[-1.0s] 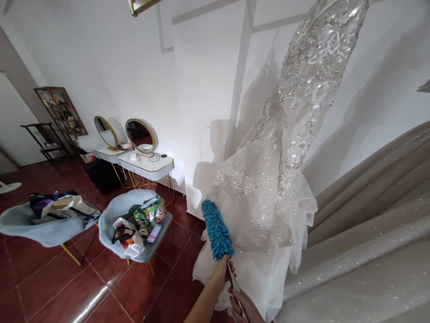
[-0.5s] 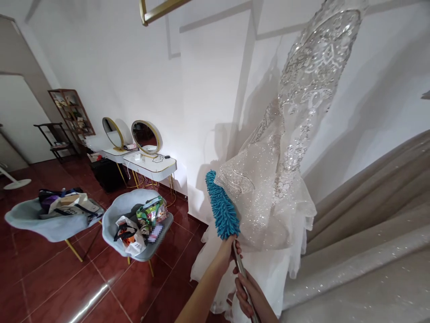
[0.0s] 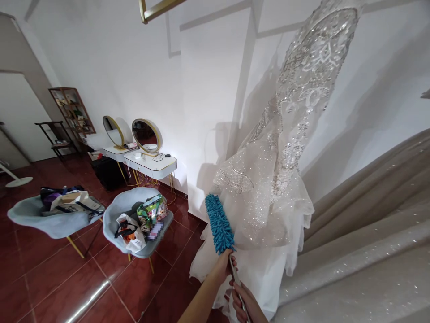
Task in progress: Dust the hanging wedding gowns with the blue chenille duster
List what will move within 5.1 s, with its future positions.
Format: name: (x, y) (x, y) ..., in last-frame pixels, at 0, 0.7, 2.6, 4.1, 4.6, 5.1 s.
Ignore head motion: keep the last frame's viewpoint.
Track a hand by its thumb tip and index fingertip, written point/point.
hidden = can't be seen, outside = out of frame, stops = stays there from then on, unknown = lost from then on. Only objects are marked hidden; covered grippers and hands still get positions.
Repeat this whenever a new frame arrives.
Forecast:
blue chenille duster with metal handle: (223, 238) (224, 220) (222, 216) (221, 205) (219, 227) (210, 214)
left hand: (233, 248)/(232, 253) (237, 232)/(235, 237) (232, 225)/(231, 232) (230, 215)/(226, 219) (228, 235)/(225, 240) (221, 221)/(217, 228)
right hand: (234, 280)/(229, 286) (238, 269)/(232, 271) (229, 259)/(228, 263) (224, 244)/(227, 249) (223, 262)/(225, 270) (217, 253)/(218, 257)

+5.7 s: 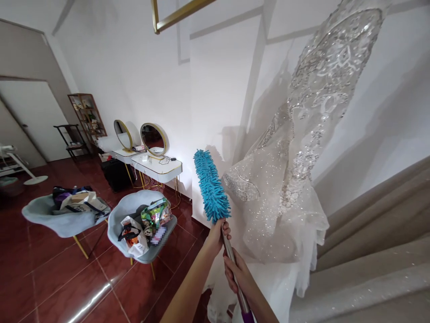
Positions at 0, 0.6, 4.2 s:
blue chenille duster with metal handle: (216, 206) (207, 186) (368, 254)
left hand: (228, 218)/(223, 223) (211, 197)/(209, 202) (402, 282)/(379, 286)
right hand: (224, 255)/(223, 257) (197, 221)/(201, 226) outside/(356, 311)

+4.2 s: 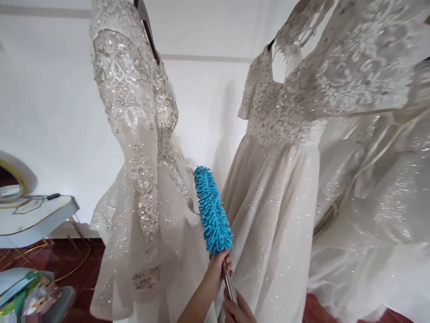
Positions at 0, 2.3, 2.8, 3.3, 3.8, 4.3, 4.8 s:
blue chenille duster with metal handle: (218, 233) (212, 216) (212, 217) (213, 216) (217, 210) (221, 198) (218, 215)
left hand: (229, 247)/(225, 257) (227, 225)/(221, 231) (226, 226)/(220, 232) (226, 225)/(221, 234) (231, 219)/(227, 225) (233, 206)/(231, 218) (228, 220)/(226, 228)

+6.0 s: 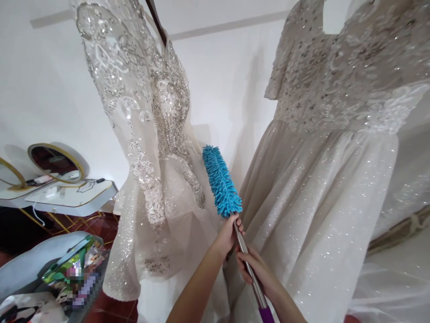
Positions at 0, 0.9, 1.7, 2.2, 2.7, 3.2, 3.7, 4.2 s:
blue chenille duster with metal handle: (228, 200) (231, 215) (229, 241) (225, 231) (240, 255) (303, 205) (281, 238) (262, 249)
left hand: (241, 213)/(236, 221) (241, 233)/(239, 237) (242, 252)/(238, 260) (239, 247)/(235, 255) (254, 267)/(251, 275) (338, 236)/(326, 246) (299, 255)/(297, 271) (281, 265)/(277, 281)
right hand: (236, 250)/(236, 252) (233, 270)/(231, 269) (235, 290)/(234, 292) (234, 292)/(233, 292) (251, 310)/(247, 311) (324, 289)/(309, 277) (299, 305)/(288, 302) (280, 317)/(273, 314)

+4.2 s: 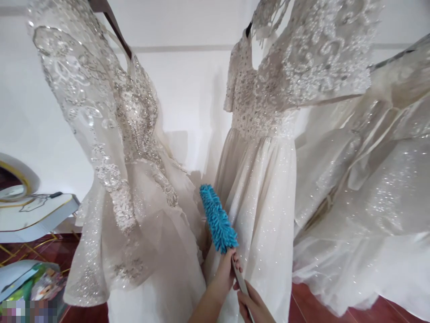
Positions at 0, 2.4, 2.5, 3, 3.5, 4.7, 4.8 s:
blue chenille duster with metal handle: (224, 236) (342, 211) (328, 200) (297, 198) (306, 206) (315, 197) (318, 187)
left hand: (237, 245)/(235, 259) (393, 234)/(377, 247) (370, 217)/(356, 228) (318, 207)/(312, 216) (324, 211)/(321, 219) (338, 204)/(332, 212) (344, 195)/(339, 204)
right hand: (235, 286)/(233, 287) (375, 269)/(345, 253) (362, 255)/(334, 244) (325, 233)/(308, 236) (335, 236)/(321, 242) (352, 229)/(335, 236) (357, 221)/(336, 227)

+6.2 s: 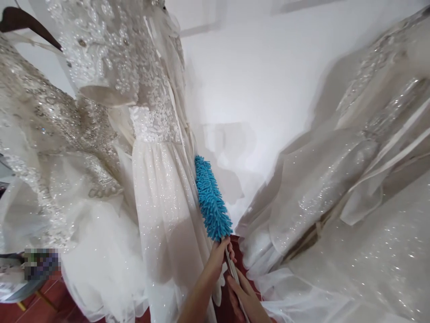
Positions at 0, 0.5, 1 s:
blue chenille duster with metal handle: (217, 221) (230, 244) (217, 224)
left hand: (231, 236)/(229, 244) (244, 255)/(240, 265) (232, 242)/(229, 250)

